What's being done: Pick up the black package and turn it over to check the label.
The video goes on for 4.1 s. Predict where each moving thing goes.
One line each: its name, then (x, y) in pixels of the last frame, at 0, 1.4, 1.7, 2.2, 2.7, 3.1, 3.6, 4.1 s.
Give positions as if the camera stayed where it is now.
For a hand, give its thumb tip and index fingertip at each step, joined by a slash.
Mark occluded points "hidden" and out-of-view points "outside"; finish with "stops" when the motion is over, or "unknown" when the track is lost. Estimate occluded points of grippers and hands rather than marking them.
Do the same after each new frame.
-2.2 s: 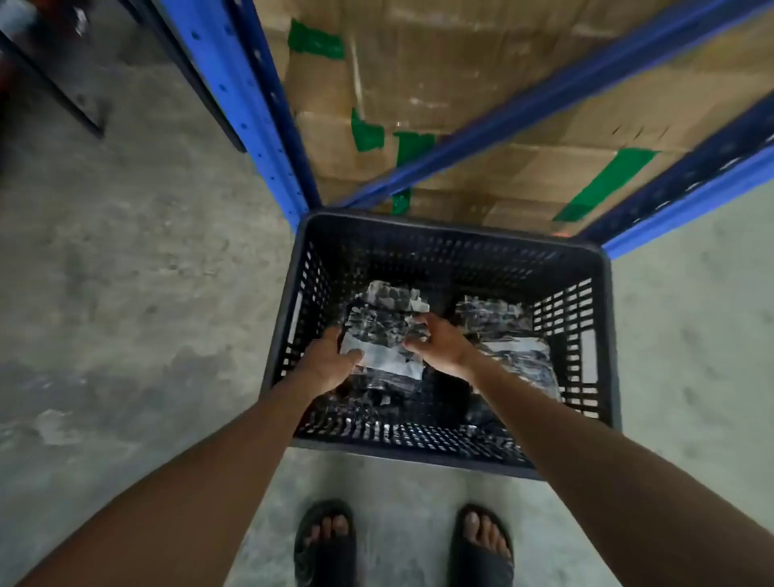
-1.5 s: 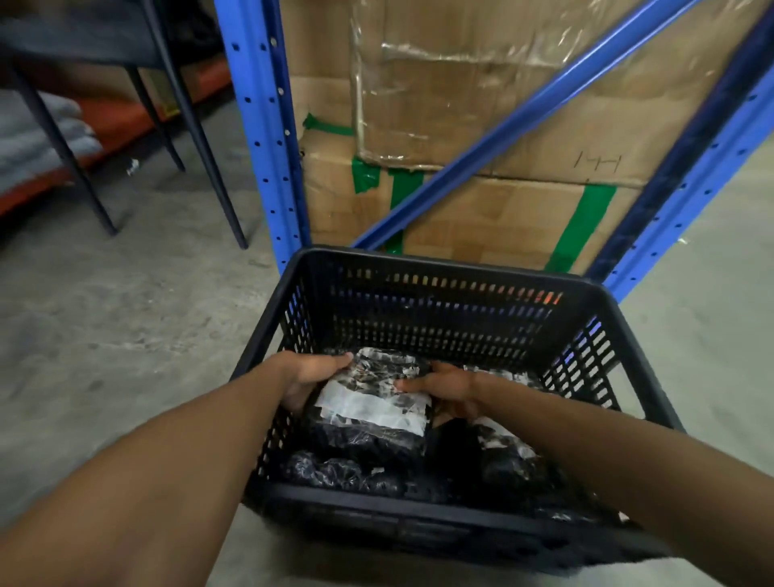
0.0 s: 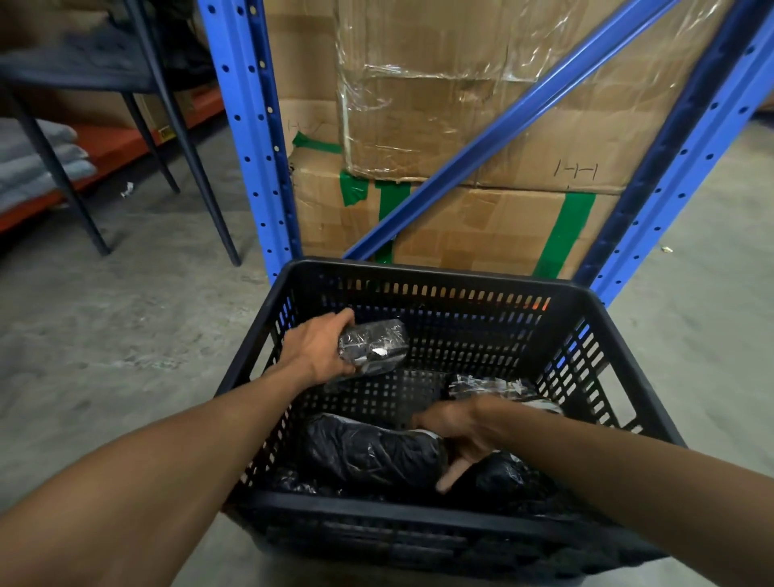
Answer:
black wrapped package with white label: (365, 349) (363, 384) (361, 367) (377, 331) (388, 297) (379, 299) (382, 317) (376, 359)
black package with barcode and QR label: (373, 453) (387, 443) stops
left hand: (358, 370)/(350, 332) (340, 385)/(333, 380) (332, 369)/(325, 347) (339, 304)/(345, 327) (342, 262)/(340, 264) (347, 238)/(337, 262) (362, 250)/(349, 259) (354, 343)/(339, 326)
right hand: (406, 441)/(401, 459) (384, 377)/(388, 403) (388, 377)/(410, 377) (407, 374)/(418, 344) (429, 306)/(424, 303) (411, 330)/(425, 305) (391, 343)/(411, 311) (385, 377)/(396, 364)

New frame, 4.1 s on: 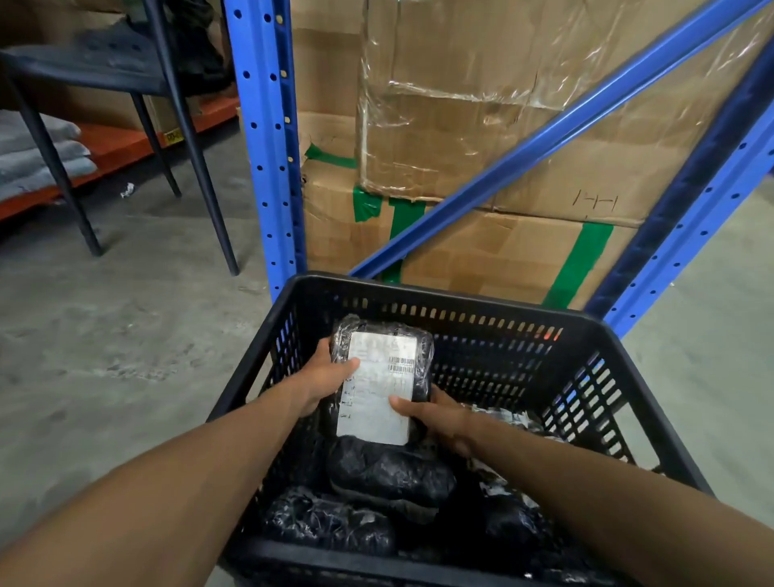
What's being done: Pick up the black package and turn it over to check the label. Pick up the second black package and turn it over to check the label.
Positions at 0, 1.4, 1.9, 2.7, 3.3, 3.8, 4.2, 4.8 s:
black wrapped package with white label: (380, 384) (376, 397) (361, 460) (374, 494) stops
black package with barcode and QR label: (391, 478) (386, 476) (406, 415) (432, 351) (424, 371) (414, 314) (399, 381) (376, 413)
left hand: (356, 364)/(341, 345) (358, 396)/(342, 382) (362, 407)/(351, 394) (404, 313)/(414, 333) (405, 341)/(407, 350) (375, 316)/(376, 311) (368, 367)/(370, 377) (350, 406)/(338, 389)
right hand: (388, 404)/(398, 389) (428, 493)/(413, 457) (440, 422)/(433, 402) (470, 367)/(449, 366) (460, 316)/(451, 312) (454, 304)/(456, 306) (417, 369)/(412, 360) (379, 423)/(428, 380)

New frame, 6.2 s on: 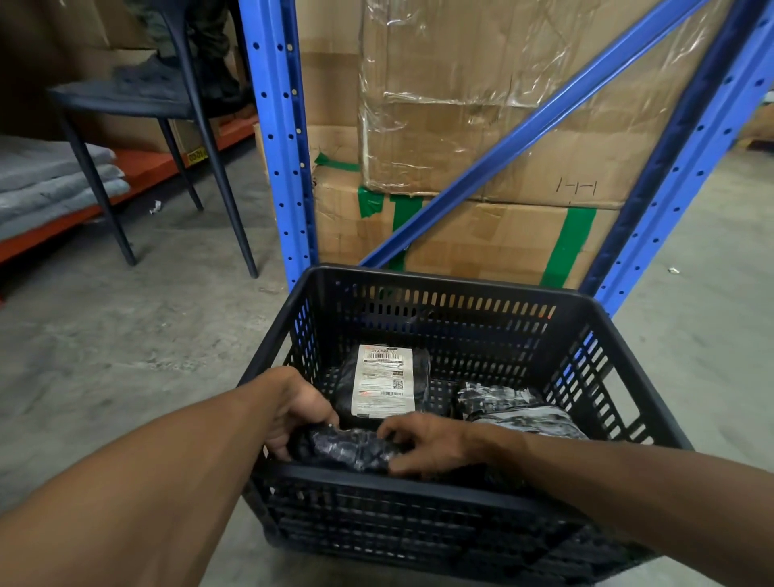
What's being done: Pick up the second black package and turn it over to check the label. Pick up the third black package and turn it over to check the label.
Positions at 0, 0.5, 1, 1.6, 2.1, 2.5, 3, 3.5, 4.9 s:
crinkled black package with white label: (346, 449) (408, 366) (398, 316) (394, 353) (382, 365) (390, 368) (399, 371) stops
black package with stained label: (532, 426) (532, 426) (532, 426) (532, 426) (532, 426) (532, 426) (532, 426) (528, 445) (495, 308)
left hand: (338, 440)/(336, 458) (389, 316)/(389, 354) (376, 294)/(392, 311) (375, 348)/(363, 357) (370, 366)/(338, 360) (394, 340)/(382, 319) (493, 414)/(473, 406) (494, 426)/(487, 432) (451, 299)/(459, 274)
right hand: (387, 462)/(377, 444) (463, 315)/(461, 339) (430, 316)/(428, 321) (418, 326)/(437, 321) (402, 356)/(424, 338) (445, 341)/(450, 337) (523, 417)/(521, 408) (522, 419)/(533, 407) (510, 330)/(541, 283)

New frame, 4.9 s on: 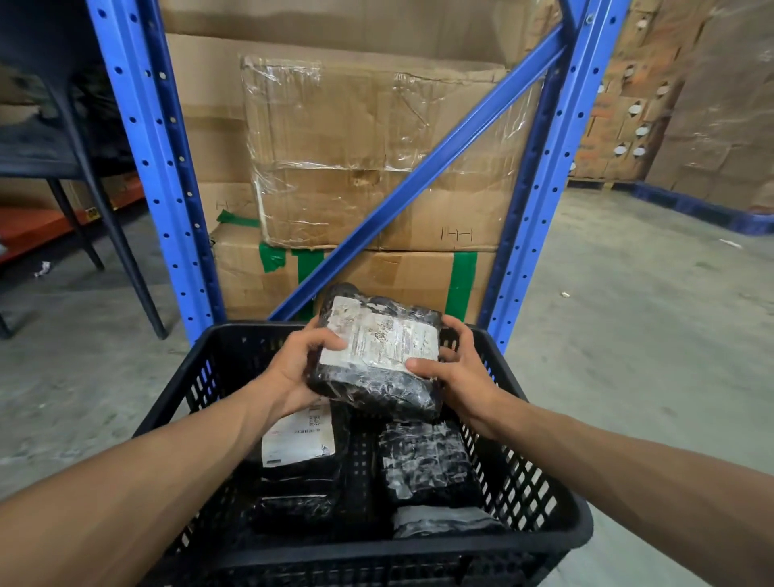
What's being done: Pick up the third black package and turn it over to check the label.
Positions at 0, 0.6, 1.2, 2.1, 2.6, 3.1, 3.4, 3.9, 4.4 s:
black package with stained label: (377, 355) (376, 352) (365, 353) (394, 359) (372, 354) (384, 366) (374, 358) (359, 352) (358, 352)
black package with overlapping white labels: (426, 460) (426, 460) (426, 460) (426, 460) (413, 460) (415, 464) (413, 445) (414, 443) (415, 434)
left hand: (346, 348)/(355, 322) (338, 327)/(355, 333) (322, 331)/(339, 334) (376, 337)/(363, 355) (351, 334)/(347, 335) (364, 349)/(363, 353) (347, 337)/(321, 340) (328, 330)/(301, 337) (330, 332)/(300, 337)
right hand: (402, 372)/(432, 322) (407, 346)/(425, 313) (403, 381)/(406, 339) (412, 359)/(428, 359) (421, 502)/(410, 448) (430, 494)/(392, 446) (419, 451)/(371, 447) (421, 488)/(374, 460) (437, 469)/(393, 434)

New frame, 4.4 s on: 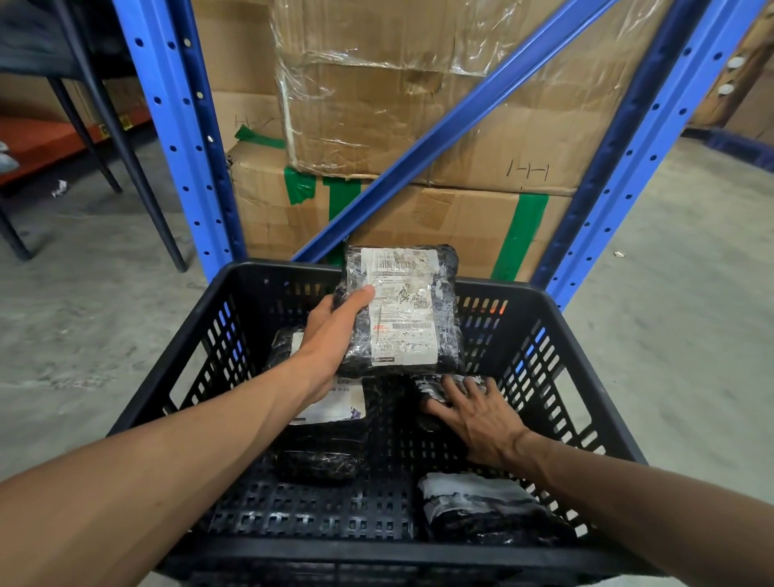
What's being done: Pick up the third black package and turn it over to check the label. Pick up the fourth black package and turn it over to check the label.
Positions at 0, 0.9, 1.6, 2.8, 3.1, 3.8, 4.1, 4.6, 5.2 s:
black package with stained label: (400, 309) (393, 317) (475, 412) (461, 439) (461, 439) hidden hidden hidden hidden
black package with overlapping white labels: (450, 399) (493, 350) (570, 308) (517, 337) (495, 341) (439, 409) (438, 407) (444, 403) (448, 405)
black package with wide shipping label: (490, 508) (490, 508) (490, 508) (490, 508) (490, 508) (490, 508) (490, 508) (490, 508) (470, 501)
left hand: (367, 282)/(329, 284) (360, 282)/(318, 287) (461, 369)/(437, 369) (440, 283)/(485, 324) (475, 311)/(459, 305) (423, 387)/(381, 378) (419, 396)/(379, 374) (420, 398)/(387, 362) (447, 477)/(416, 482)
right hand: (470, 437)/(426, 397) (494, 334)/(528, 295) (605, 297)/(616, 274) (556, 319)/(566, 292) (534, 304)/(510, 310) (452, 394)/(458, 383) (453, 391)/(473, 373) (461, 393)/(481, 368) (526, 525)/(505, 503)

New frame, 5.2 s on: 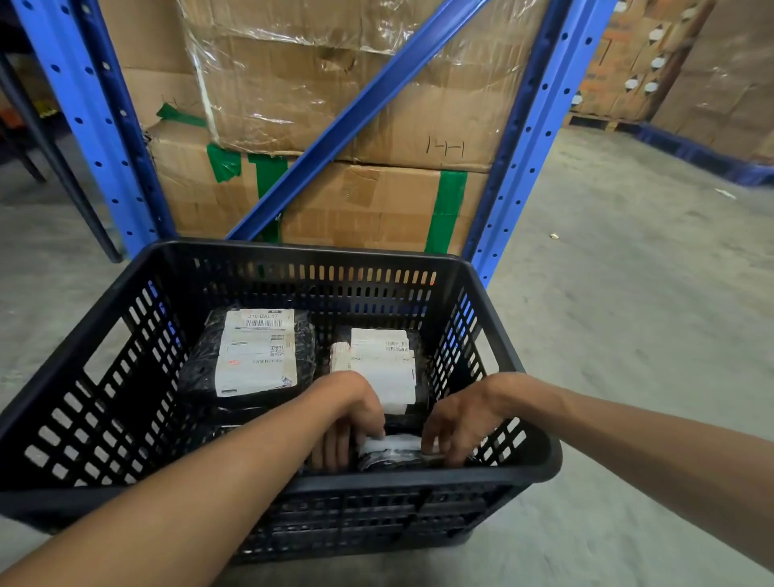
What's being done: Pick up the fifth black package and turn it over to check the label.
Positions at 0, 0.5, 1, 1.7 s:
black package with wide shipping label: (397, 453) (404, 441) (420, 362) (383, 291)
left hand: (378, 434)/(352, 444) (391, 420)/(389, 448) (360, 267)/(382, 316) (344, 269)/(340, 274)
right hand: (445, 467)/(431, 453) (441, 443)/(434, 439) (451, 322)/(446, 342) (445, 280)/(414, 276)

